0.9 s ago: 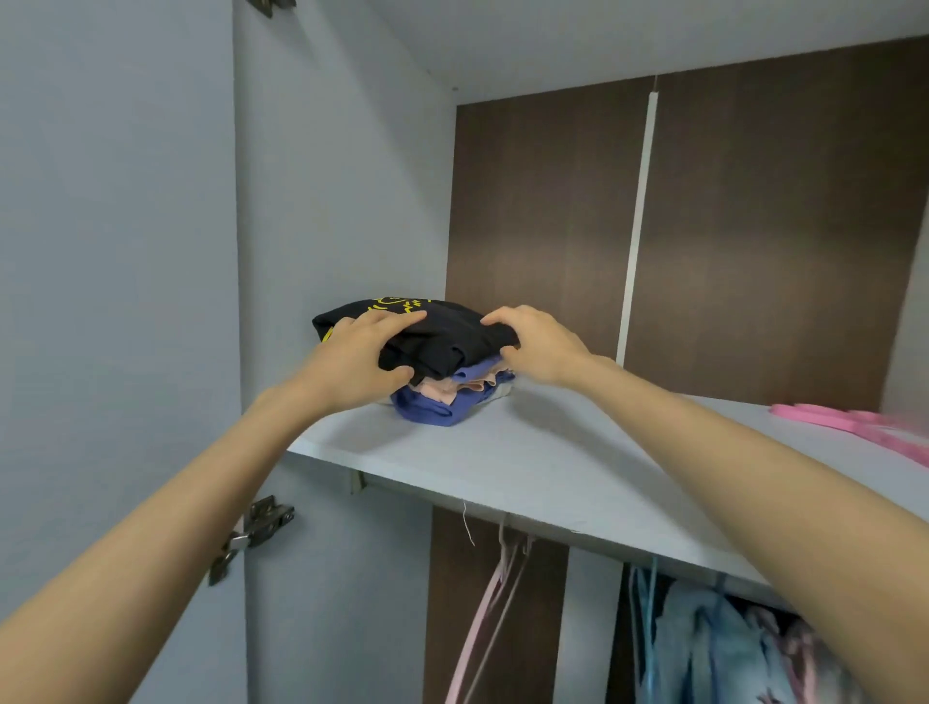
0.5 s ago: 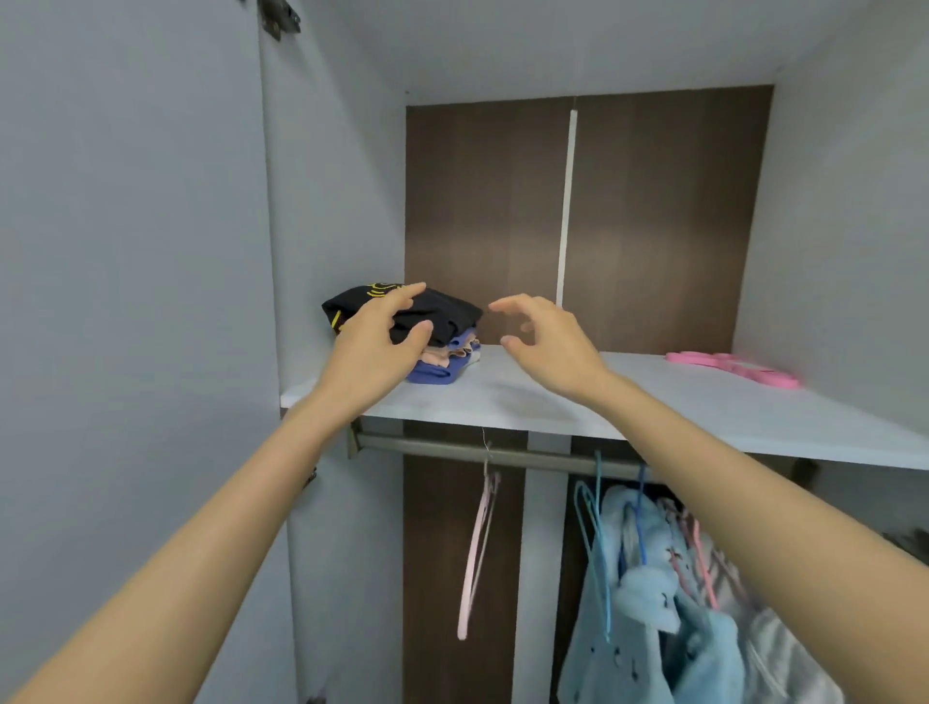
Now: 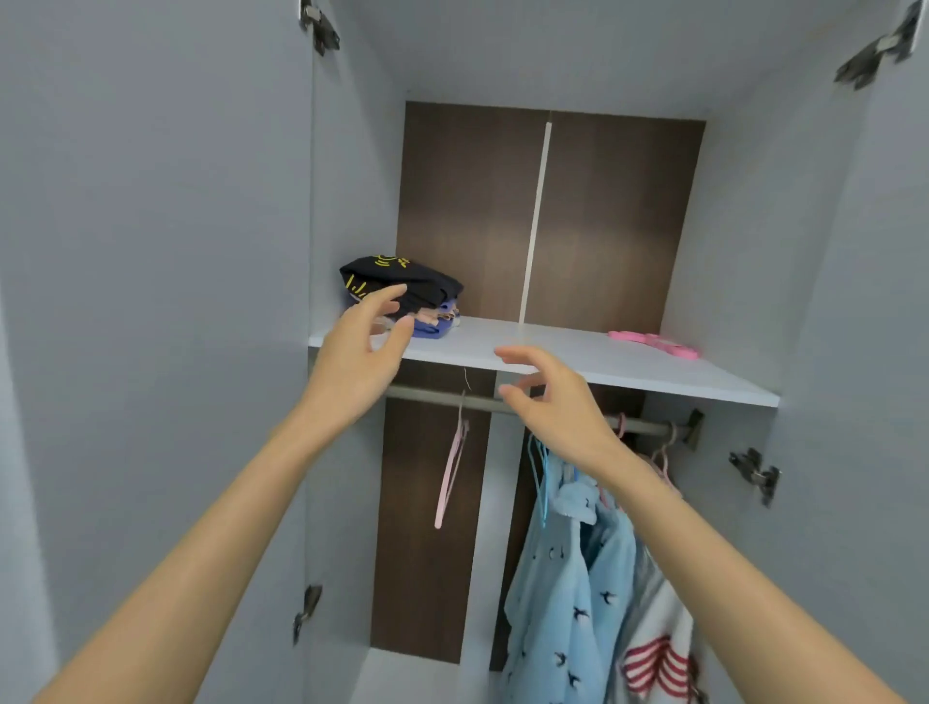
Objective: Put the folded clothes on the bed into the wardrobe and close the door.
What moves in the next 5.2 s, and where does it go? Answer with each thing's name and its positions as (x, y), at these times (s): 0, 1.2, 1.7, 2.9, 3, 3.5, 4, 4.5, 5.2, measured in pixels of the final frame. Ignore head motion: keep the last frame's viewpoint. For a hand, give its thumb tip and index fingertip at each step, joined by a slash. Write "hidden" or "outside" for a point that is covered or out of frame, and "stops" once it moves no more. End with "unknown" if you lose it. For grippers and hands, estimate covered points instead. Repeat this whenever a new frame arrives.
plain white wardrobe door: (167, 348) (140, 483) (176, 493) (389, 435) (390, 433) (392, 425) (391, 424) (407, 438) (407, 438)
left hand: (406, 313)/(408, 281) outside/(2, 451) (16, 559)/(71, 469) (460, 485)/(499, 420) (462, 482)/(501, 415) (469, 453)/(506, 404) (470, 450)/(508, 402) (482, 448)/(494, 411) (646, 584)/(661, 510)
right hand: (501, 382)/(495, 343) (109, 640)/(139, 564) (61, 648)/(145, 544) (496, 505)/(512, 480) (500, 497)/(512, 476) (506, 477)/(510, 459) (507, 475)/(505, 464) (568, 481)/(567, 456) (883, 662)/(873, 584)

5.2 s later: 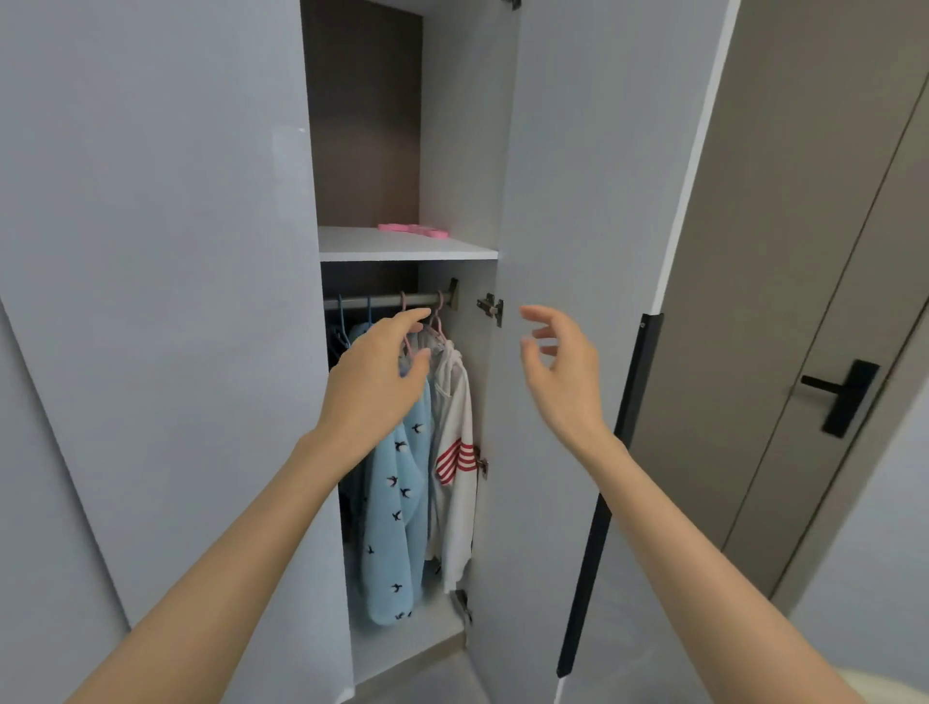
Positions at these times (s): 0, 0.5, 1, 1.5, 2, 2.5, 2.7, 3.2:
white wardrobe door with black handle: (581, 312) (581, 312) (559, 342) (503, 347) (443, 323) (428, 304) (429, 301) (432, 292)
left hand: (425, 345)/(426, 303) (604, 364)/(596, 322) (635, 400)/(615, 345) (567, 403)/(555, 344) (414, 389)/(381, 339) (349, 362)/(303, 306) (339, 356)/(299, 304) (332, 348)/(297, 297)
right hand: (526, 339)/(521, 308) (666, 355)/(678, 320) (660, 335)/(640, 318) (563, 333)/(552, 321) (405, 314)/(402, 313) (337, 295)/(338, 298) (330, 289)/(332, 290) (325, 284)/(327, 284)

